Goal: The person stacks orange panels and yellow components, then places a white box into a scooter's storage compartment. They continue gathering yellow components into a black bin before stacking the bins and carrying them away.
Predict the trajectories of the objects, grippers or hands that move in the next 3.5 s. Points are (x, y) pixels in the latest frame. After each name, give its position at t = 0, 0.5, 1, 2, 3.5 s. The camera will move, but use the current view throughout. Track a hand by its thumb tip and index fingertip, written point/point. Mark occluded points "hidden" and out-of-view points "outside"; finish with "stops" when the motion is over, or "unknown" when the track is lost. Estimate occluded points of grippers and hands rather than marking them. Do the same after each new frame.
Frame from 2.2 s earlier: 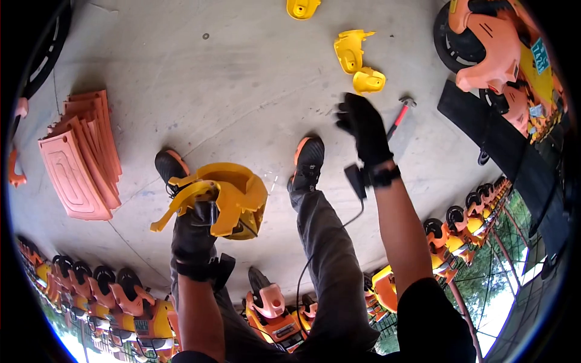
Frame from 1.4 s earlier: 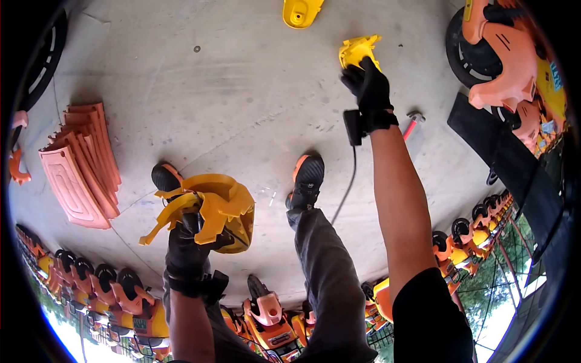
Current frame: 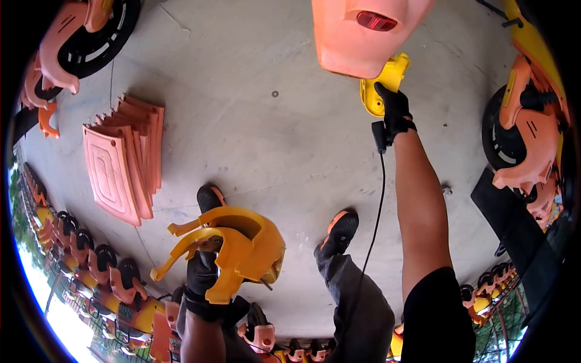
bunch of yellow plastic covers: (232, 250) (275, 346) hidden outside (506, 323)
small yellow plastic cover: (378, 95) (415, 269) hidden hidden hidden
yellow plastic cover: (384, 83) (424, 256) hidden hidden hidden
yellow plastic cover: (381, 86) (419, 254) hidden hidden hidden
left hand: (209, 241)/(219, 227) (268, 344)/(265, 326) unknown
right hand: (377, 80)/(377, 81) (416, 265)/(417, 254) unknown

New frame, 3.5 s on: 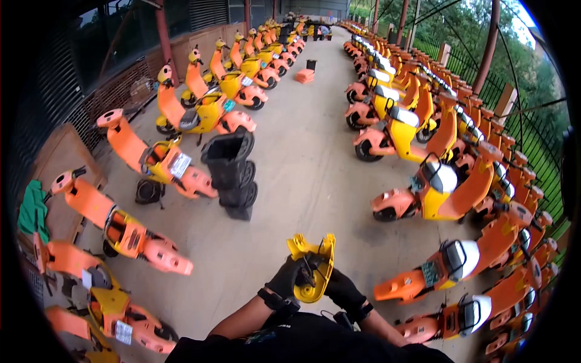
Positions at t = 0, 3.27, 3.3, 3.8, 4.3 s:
bunch of yellow plastic covers: (311, 266) (312, 47) (313, 46) (313, 54) (310, 51)
left hand: (305, 258)/(314, 253) (311, 46)/(311, 46) (311, 45)/(312, 46) (311, 53)/(312, 53) (310, 50)/(309, 51)
right hand: (320, 281)/(316, 265) (346, 60)/(346, 60) (345, 55)/(345, 57) (344, 64)/(345, 64) (340, 50)/(341, 49)

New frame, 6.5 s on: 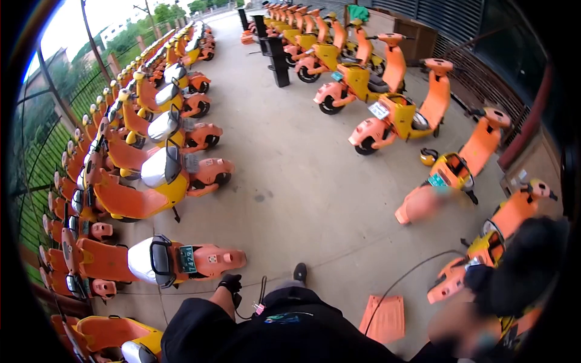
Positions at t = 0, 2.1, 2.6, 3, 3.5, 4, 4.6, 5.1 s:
left hand: (240, 273)/(240, 275) (228, 106)/(228, 108) unknown
right hand: (539, 229)/(540, 209) (280, 28)/(281, 26) unknown

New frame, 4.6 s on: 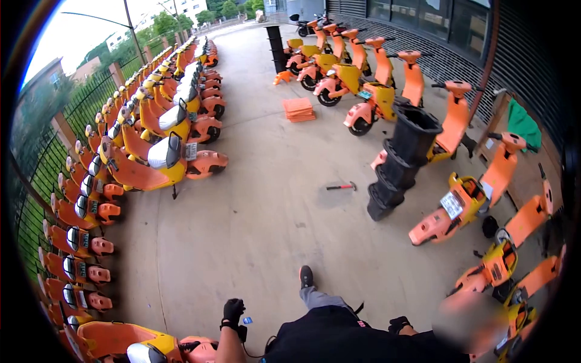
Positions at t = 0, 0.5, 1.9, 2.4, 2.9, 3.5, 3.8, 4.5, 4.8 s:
left hand: (240, 298)/(242, 301) (237, 283)/(242, 289) (223, 137)/(224, 139) (226, 87)/(226, 88) (226, 98)/(226, 99) (228, 72)/(228, 72) (233, 64)/(233, 65) (249, 54)/(248, 55) (266, 46)/(266, 48)
right hand: (392, 316)/(388, 319) (318, 172)/(319, 175) (276, 83)/(276, 84) (288, 98)/(288, 100) (275, 63)/(275, 64) (273, 69)/(274, 69) (274, 66)/(275, 66) (267, 28)/(267, 26) (269, 28)/(270, 27)

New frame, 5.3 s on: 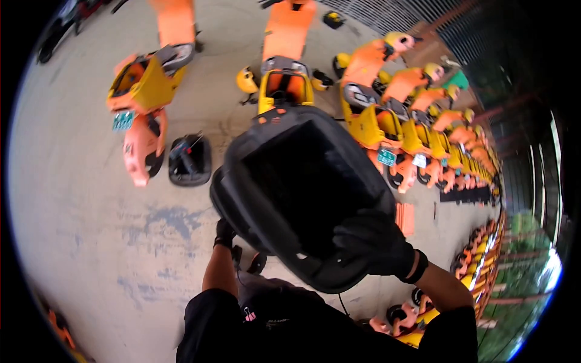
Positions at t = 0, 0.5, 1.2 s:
right hand: (353, 251)/(342, 236) (371, 235)/(366, 211) (410, 199)/(409, 181)

